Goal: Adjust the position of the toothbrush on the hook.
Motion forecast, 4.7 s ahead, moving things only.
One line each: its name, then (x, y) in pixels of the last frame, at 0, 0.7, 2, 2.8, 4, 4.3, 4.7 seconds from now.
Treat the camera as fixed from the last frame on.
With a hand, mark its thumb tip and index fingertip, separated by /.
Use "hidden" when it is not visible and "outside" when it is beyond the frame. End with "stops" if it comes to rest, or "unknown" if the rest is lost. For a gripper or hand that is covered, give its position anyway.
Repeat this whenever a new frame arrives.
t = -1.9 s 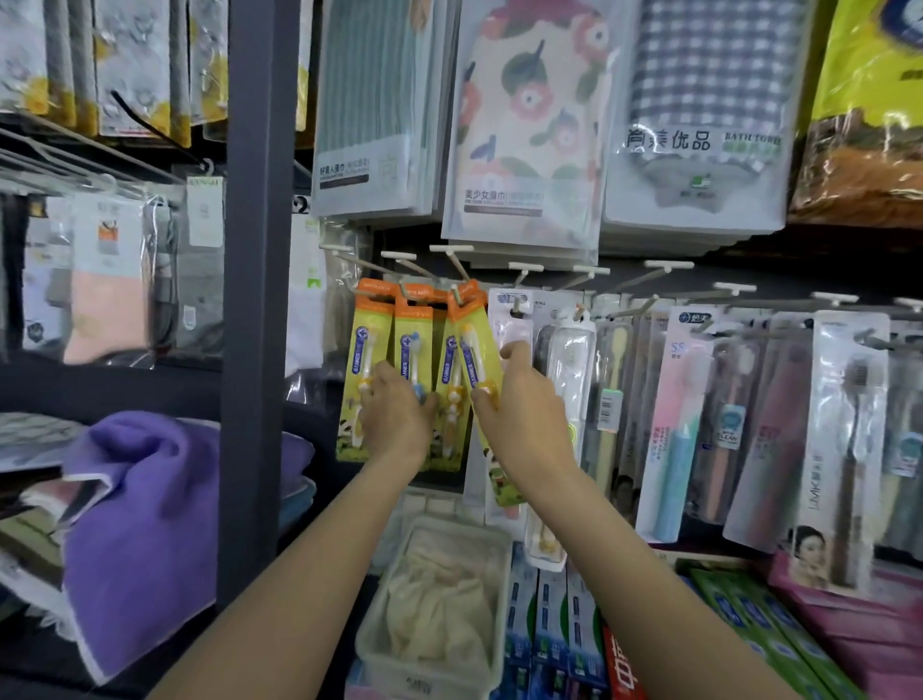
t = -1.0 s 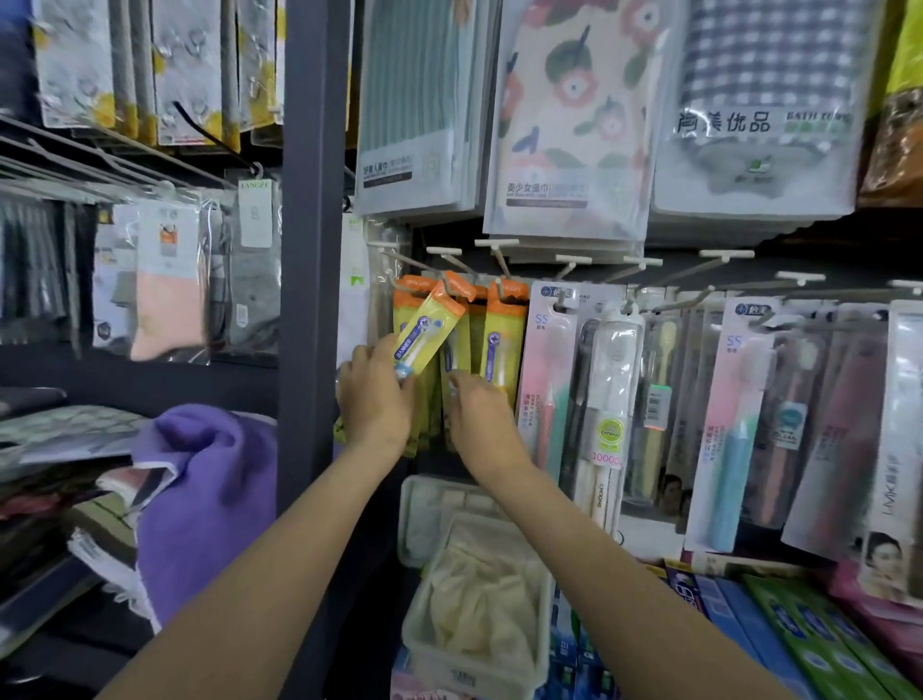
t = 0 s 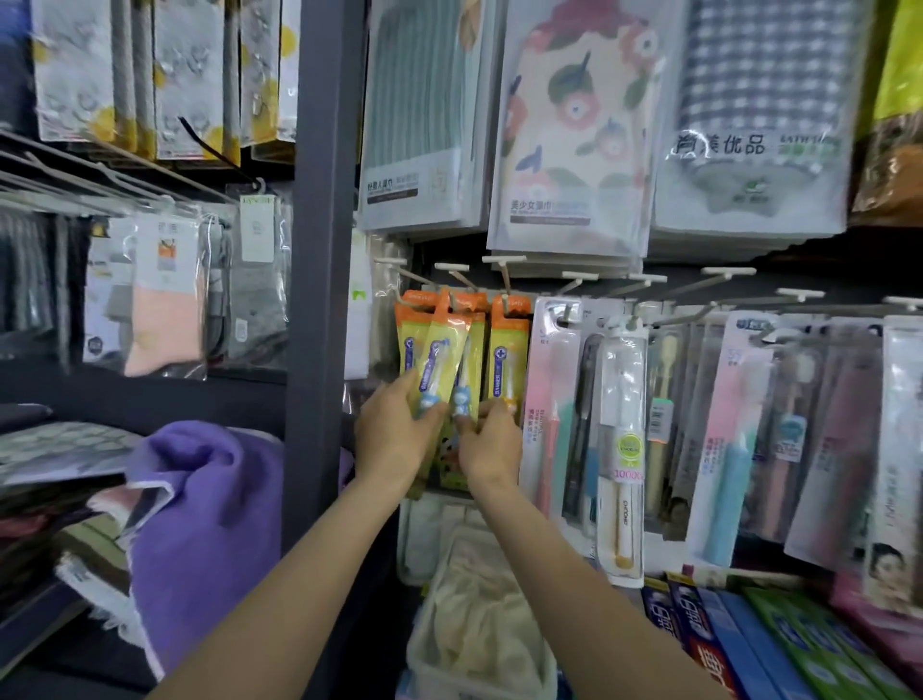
yellow kids' toothbrush pack with blue brush: (433, 381) (461, 386) (460, 396) stops
clear toothbrush case with green sticker: (623, 447) (623, 447) (600, 433) (641, 436) (647, 452) stops
pink-teal pack with blue toothbrush: (730, 437) (730, 437) (768, 444) (786, 456) (738, 437) stops
left hand: (444, 398)/(415, 360) (465, 415)/(436, 388) (619, 488)/(578, 450) (707, 494)/(675, 442) outside outside outside
right hand: (462, 410)/(468, 413) (512, 415)/(489, 356) (781, 498)/(787, 470) (832, 559)/(835, 509) outside outside outside

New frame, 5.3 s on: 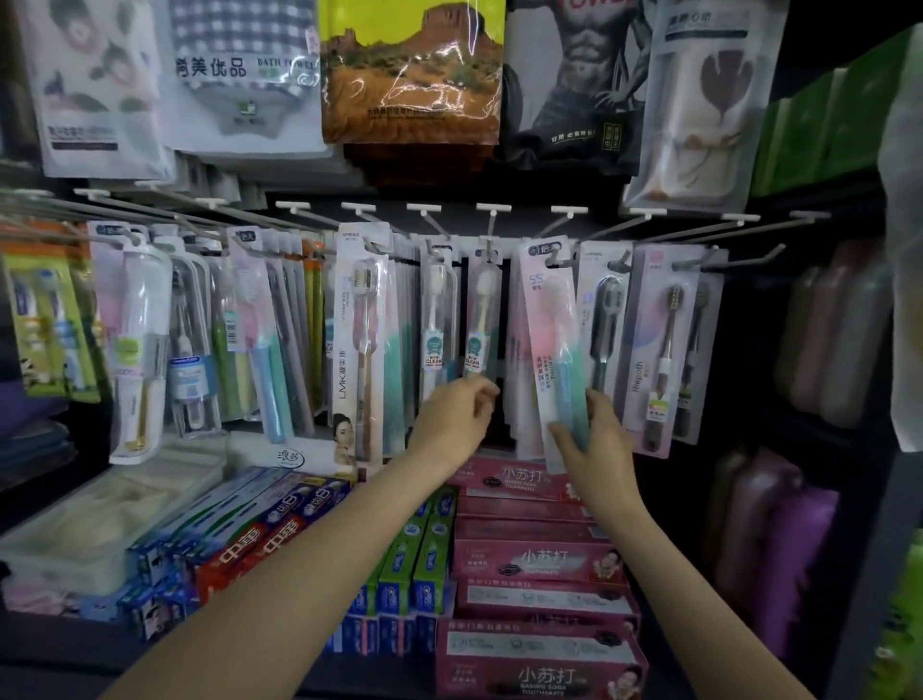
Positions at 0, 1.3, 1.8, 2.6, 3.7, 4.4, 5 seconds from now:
white pack with brown toothbrush: (361, 346) (344, 320) (351, 326) (348, 324) (350, 348) stops
cream toothbrush in clear tube: (479, 339) (478, 343) (493, 349) (516, 331) (181, 361) (190, 365) (254, 339)
pink-teal pack with pink toothbrush: (108, 310) (108, 310) (108, 310) (108, 310) (108, 310) (2, 291) outside
left hand: (485, 402)/(496, 393) (355, 376)/(320, 309) (371, 379)/(333, 315) (370, 381)/(335, 316) (94, 321)/(63, 307) (84, 324)/(59, 295) (121, 331)/(84, 299)
right hand: (552, 418)/(575, 386) (462, 394)/(473, 389) (472, 407)/(484, 360) (526, 387)/(520, 341) (196, 408)/(182, 354) (211, 389)/(191, 337) (246, 391)/(248, 327)

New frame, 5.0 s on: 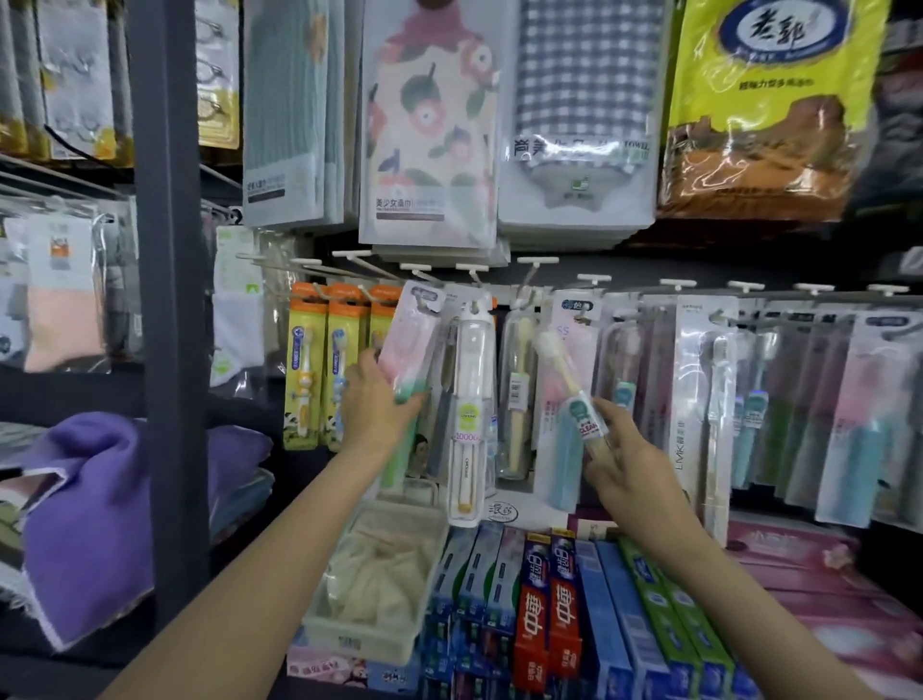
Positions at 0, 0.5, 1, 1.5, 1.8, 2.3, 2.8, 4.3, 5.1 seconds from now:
clear toothbrush case with green sticker: (469, 416) (477, 407) (448, 395) (445, 403) (443, 404) (440, 397) (446, 413) (465, 419) (465, 419)
white pack with brown toothbrush: (702, 419) (702, 419) (702, 419) (702, 419) (702, 419) (702, 419) (702, 419) (742, 392) (674, 399)
cream toothbrush in clear tube: (577, 404) (572, 410) (546, 390) (549, 414) (553, 385) (534, 386) (534, 393) (523, 398) (523, 398)
left hand: (423, 392)/(382, 358) (502, 368)/(449, 324) (472, 376)/(442, 326) (472, 378)/(445, 333) (471, 379)/(443, 333) (465, 377)/(436, 329) (470, 381)/(441, 330) (672, 447)/(654, 396) (681, 439)/(662, 417)
right hand: (591, 459)/(585, 394) (596, 460)/(579, 397) (555, 438)/(558, 382) (559, 463)/(559, 407) (563, 426)/(560, 373) (533, 436)/(545, 382) (535, 449)/(540, 402) (785, 450)/(793, 425) (762, 460)/(771, 441)

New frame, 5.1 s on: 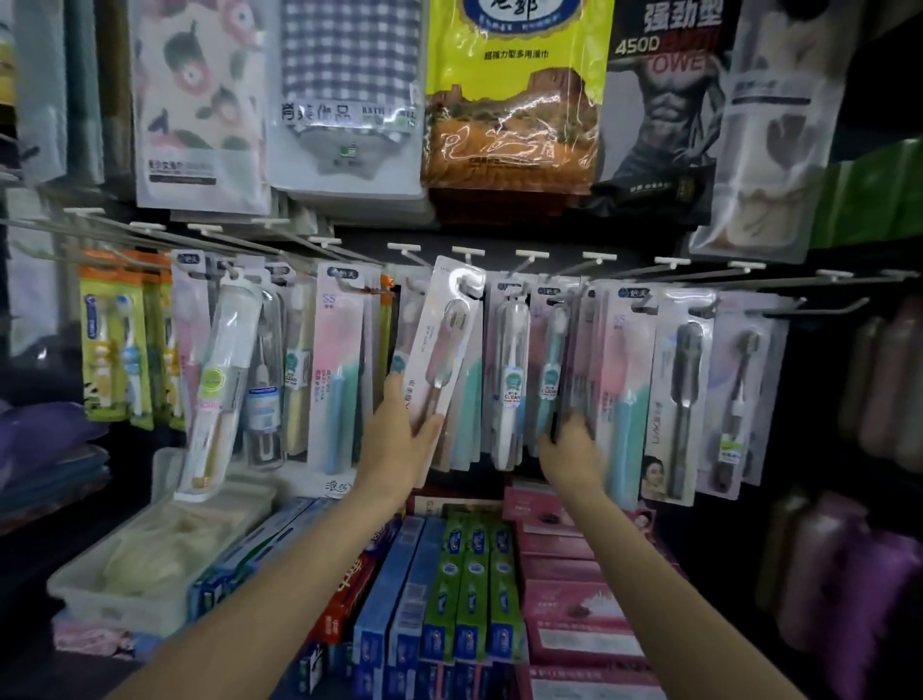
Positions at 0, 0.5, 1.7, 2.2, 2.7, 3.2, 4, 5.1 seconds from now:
teal toothbrush in clear tube: (549, 378) (564, 376) (597, 382) (635, 357) (474, 396) (369, 367) (346, 381) (326, 386)
left hand: (438, 407)/(421, 386) (431, 405)/(416, 388) (445, 410)/(426, 393) (445, 411)/(429, 391) (410, 439)/(387, 419) (227, 418)/(230, 374) (210, 444)/(232, 365) (442, 429)/(420, 367)
right hand: (544, 432)/(563, 414) (555, 427)/(576, 388) (593, 436)/(594, 404) (616, 414)/(618, 378) (470, 444)/(473, 412) (367, 402)/(375, 366) (324, 434)/(358, 415) (595, 438)/(649, 410)

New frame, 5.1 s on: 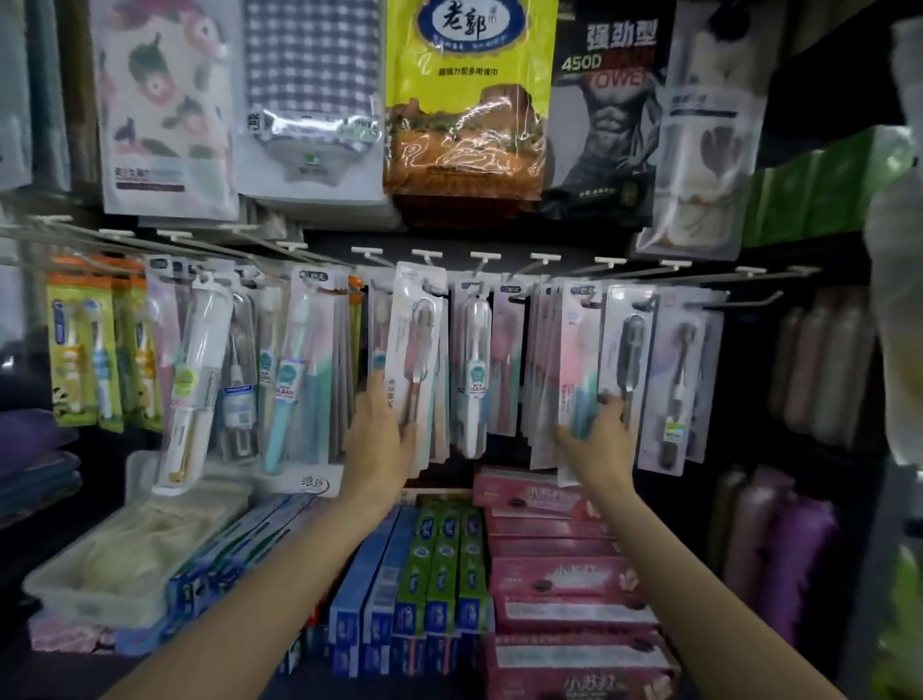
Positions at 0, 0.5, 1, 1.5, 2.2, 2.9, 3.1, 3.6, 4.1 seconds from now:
pink-teal pack with blue toothbrush: (580, 378) (629, 372) (595, 389) (538, 358) (548, 370) (576, 374) stops
pink-teal pack with pink toothbrush: hidden (565, 381) (570, 380) (574, 379) (614, 402) (658, 388) (588, 378) (559, 369) (498, 370)
white pack with brown toothbrush: (410, 368) (437, 370) (437, 370) (437, 370) (437, 370) (437, 370) (433, 366) (415, 362) (385, 349)
pink-teal toothbrush pack: hidden hidden hidden hidden hidden hidden hidden (440, 386) (421, 386)
left hand: (408, 420)/(387, 362) (518, 419)/(510, 379) (587, 406)/(596, 414) (507, 369)/(507, 366) (517, 379)/(520, 367) (518, 398)/(525, 372) (460, 376)/(446, 341) (431, 402)/(400, 393) (384, 399)/(359, 370)
right hand: (551, 423)/(601, 396) (639, 427)/(660, 375) (570, 464)/(592, 407) (548, 430)/(573, 412) (659, 421)/(614, 373) (696, 434)/(668, 374) (601, 417)/(597, 365) (554, 429)/(569, 400) (413, 421)/(439, 396)

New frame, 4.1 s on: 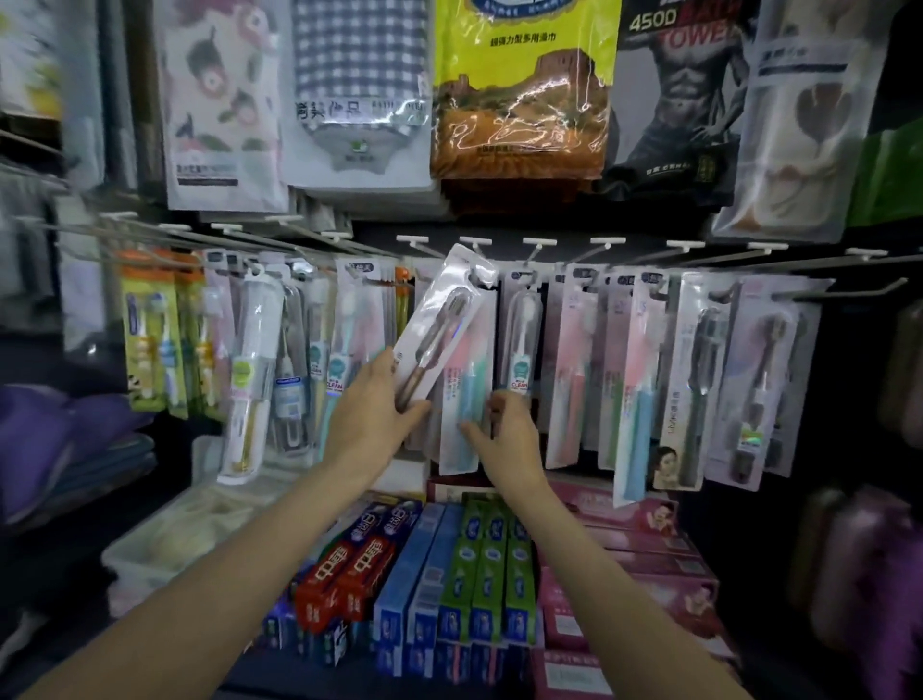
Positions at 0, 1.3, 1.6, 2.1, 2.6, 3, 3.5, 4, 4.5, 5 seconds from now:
pink-teal toothbrush pack: (467, 382) (471, 378) (485, 366) (489, 387) (585, 398) (600, 367) (606, 383) (616, 355) (567, 364) (566, 359)
left hand: (429, 395)/(403, 365) (404, 405)/(380, 375) (404, 402)/(381, 375) (415, 408)/(389, 387) (438, 418)/(408, 404) (442, 419)/(411, 404) (443, 416)/(413, 404) (445, 418)/(418, 400) (443, 415)/(416, 398) (413, 403)/(389, 378)
right hand: (459, 419)/(486, 394) (457, 416)/(490, 394) (488, 411)/(509, 371) (540, 422)/(516, 367) (600, 441)/(611, 406) (619, 418)/(632, 391) (626, 415)/(625, 402) (630, 400)/(645, 377) (564, 396)/(586, 349) (487, 410)/(492, 388)

